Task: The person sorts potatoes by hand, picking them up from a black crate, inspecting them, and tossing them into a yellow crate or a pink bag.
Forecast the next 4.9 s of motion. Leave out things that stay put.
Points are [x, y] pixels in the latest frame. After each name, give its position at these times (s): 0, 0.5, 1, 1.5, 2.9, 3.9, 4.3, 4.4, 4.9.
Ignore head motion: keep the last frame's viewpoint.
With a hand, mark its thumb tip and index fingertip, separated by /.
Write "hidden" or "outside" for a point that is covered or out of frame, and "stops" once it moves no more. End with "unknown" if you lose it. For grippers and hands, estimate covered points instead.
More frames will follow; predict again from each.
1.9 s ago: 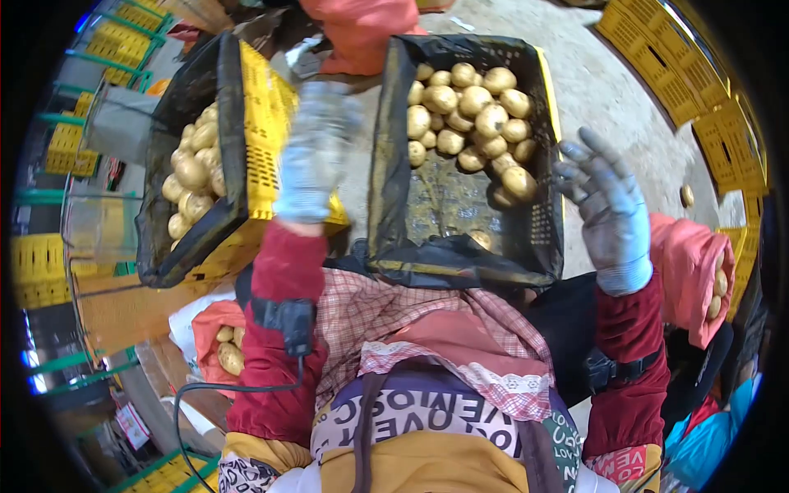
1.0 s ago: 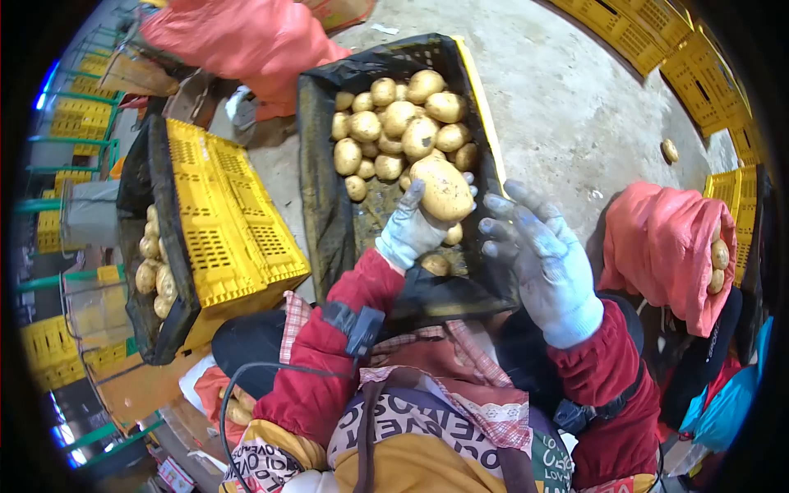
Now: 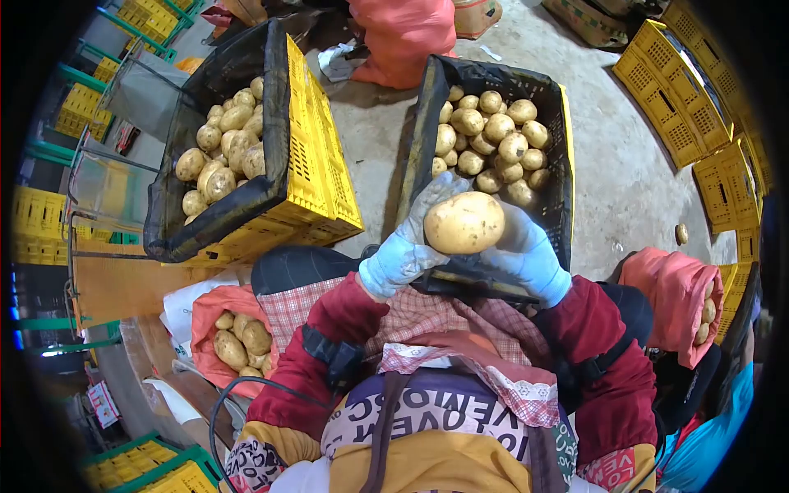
large oval potato: [464, 223] [460, 221] [227, 168] stops
round brownish potato: [516, 226] [516, 226] [516, 226] hidden [466, 241] [480, 219] [433, 198] [341, 144] hidden
left hand: [459, 265]/[448, 177] [445, 246]/[450, 199] [431, 161]/[434, 138] [514, 236]/[515, 232] [474, 279]/[476, 216] [473, 257]/[469, 184] [436, 219]/[431, 176] [355, 162]/[361, 140] [493, 196]/[491, 186]
right hand: [487, 253]/[486, 204] [481, 242]/[481, 188] [600, 193]/[594, 163] [660, 211]/[644, 194] [503, 204]/[491, 220] [501, 231]/[486, 214] [483, 233]/[491, 183] [493, 223]/[499, 178] [649, 197]/[633, 172]

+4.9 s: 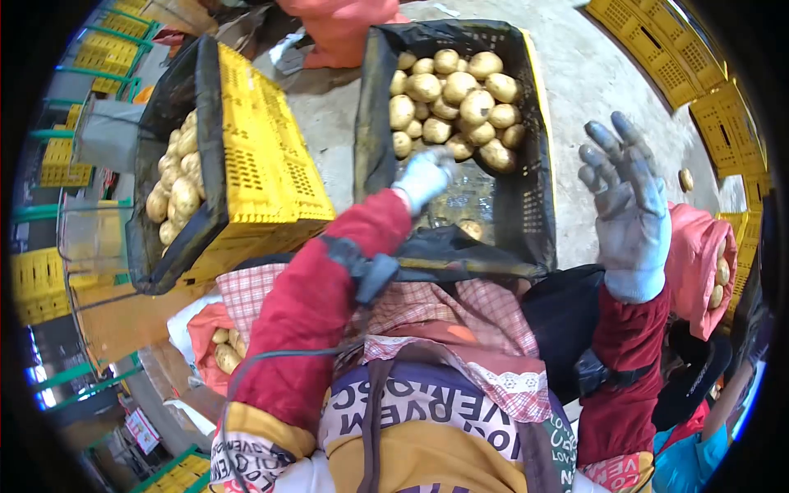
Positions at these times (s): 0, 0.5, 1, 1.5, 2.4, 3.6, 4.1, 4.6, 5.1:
round potato with dark scabs: [469, 229] [471, 210] [444, 179] [372, 215] [379, 226] [121, 295] [78, 264] hidden hidden
left hand: [453, 168]/[451, 155] [474, 217]/[473, 205] [412, 168]/[443, 152] [345, 210]/[385, 193] [404, 263]/[383, 186] [156, 278]/[119, 275] [86, 256]/[88, 241] [230, 108]/[240, 85] [418, 149]/[419, 140]
right hand: [633, 156]/[609, 121] [619, 161]/[593, 143] [488, 179]/[466, 180] [429, 222]/[420, 202] [428, 230]/[421, 188] [395, 223]/[390, 201] [398, 221]/[392, 207] [437, 202]/[420, 185] [620, 171]/[600, 151]

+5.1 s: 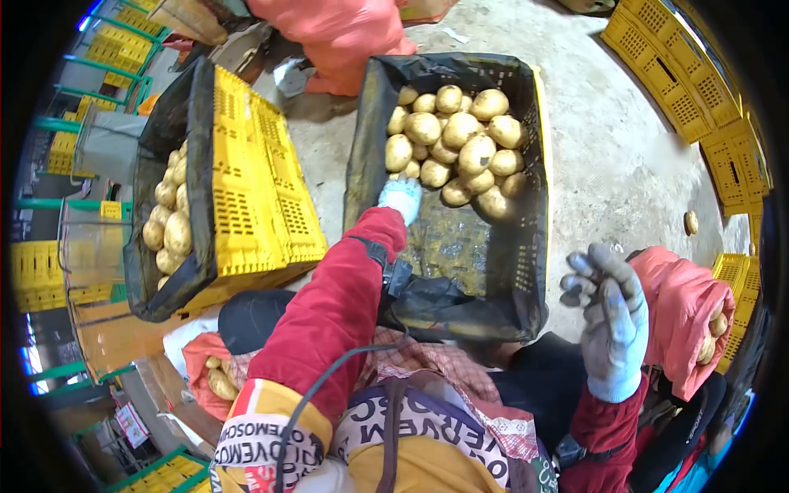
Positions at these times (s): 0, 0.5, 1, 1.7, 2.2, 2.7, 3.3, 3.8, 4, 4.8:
small pale potato: hidden [411, 212] [436, 254] [412, 282] [397, 276] [159, 192] hidden hidden hidden hidden
oval potato with a dark patch: [477, 153] [477, 153] [477, 153] [477, 153] [477, 153] [477, 153] [481, 150] [495, 182] [470, 251] [408, 288]
left hand: [414, 195]/[415, 184] [417, 214]/[414, 200] [408, 307]/[427, 254] [381, 350]/[385, 281] [378, 335]/[347, 265] [146, 228]/[159, 204] [487, 176]/[475, 132] [503, 218]/[495, 152] [468, 297]/[477, 213] [359, 313]/[399, 275]
right hand: [612, 282]/[597, 248] [592, 266]/[572, 243] [459, 281]/[442, 268] [403, 338]/[407, 280] [390, 335]/[391, 285] [426, 327]/[417, 281] [638, 267]/[612, 234] [578, 242]/[564, 218] [508, 255]/[504, 225] [455, 287]/[437, 284]

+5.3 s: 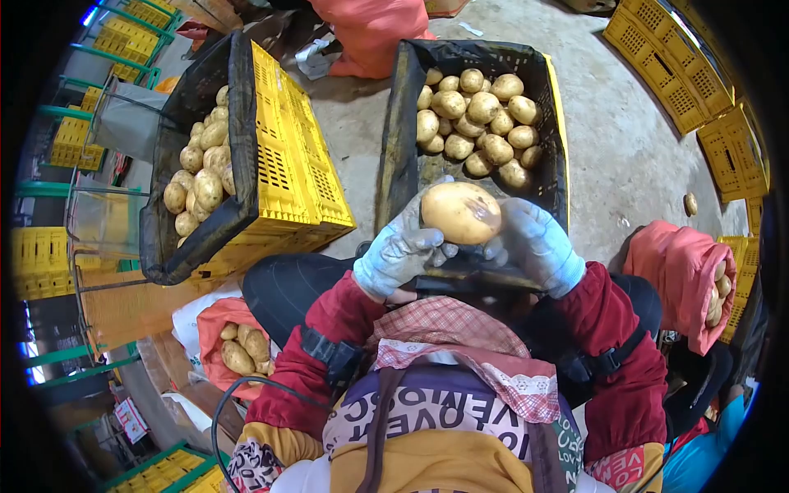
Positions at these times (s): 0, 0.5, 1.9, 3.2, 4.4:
plump pale potato: [425, 126] [425, 126] [429, 115] [478, 215] hidden
left hand: [438, 230]/[451, 192] [453, 261]/[454, 203] [458, 127]/[442, 97] [476, 258]/[450, 185] [266, 131]/[278, 123]
right hand: [512, 206]/[490, 208] [493, 236]/[481, 191] [651, 182]/[625, 166] [510, 192]/[472, 190] [471, 180]/[457, 167]

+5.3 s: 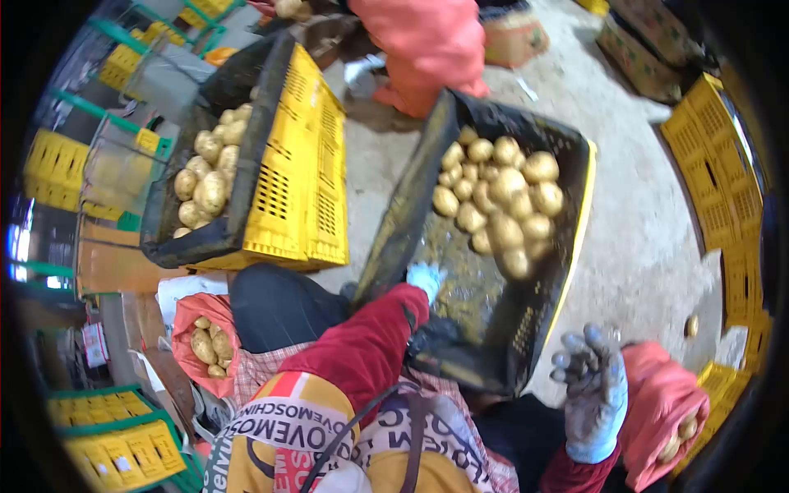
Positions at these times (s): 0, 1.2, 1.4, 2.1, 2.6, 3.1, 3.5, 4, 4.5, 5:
speckled oval potato: hidden [369, 327] [407, 319] [418, 325] [414, 315] [425, 333] [421, 330] [373, 303] [268, 230] hidden
left hand: [432, 286]/[440, 271] [326, 357]/[347, 313] [354, 360]/[374, 299] [375, 315]/[401, 295] [375, 353]/[392, 287] [381, 367]/[395, 317] [377, 372]/[388, 314] [311, 310]/[373, 308] [204, 254]/[263, 229] [473, 255]/[478, 223]
right hand: [620, 362]/[592, 331] [428, 334]/[416, 307] [423, 349]/[420, 318] [409, 360]/[429, 320] [415, 362]/[441, 312] [407, 368]/[420, 318] [410, 363]/[423, 319] [395, 367]/[399, 336] [425, 368]/[424, 337] [612, 365]/[609, 323]

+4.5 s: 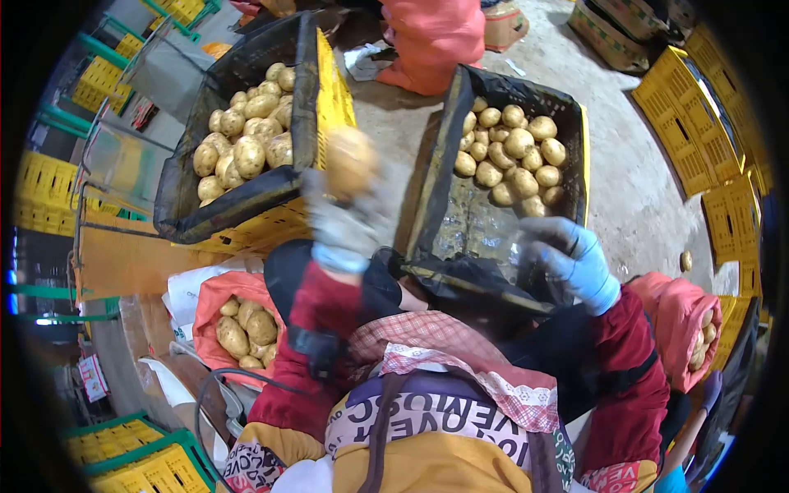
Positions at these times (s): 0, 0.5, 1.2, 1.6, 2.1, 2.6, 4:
rough-skinned tan potato: [523, 182] [523, 182] [541, 195] [541, 213] [495, 254] [349, 220] hidden
left hand: [298, 172]/[366, 148] [509, 194]/[508, 169] [535, 175]/[547, 190] [521, 183]/[550, 207] [474, 243]/[499, 248] [341, 233]/[367, 206] [529, 163]/[530, 130]
right hand: [536, 248]/[525, 226] [654, 222]/[639, 202] [636, 226]/[618, 215] [574, 218]/[560, 205] [508, 282]/[501, 233] [508, 246]/[501, 228] [639, 227]/[624, 217]

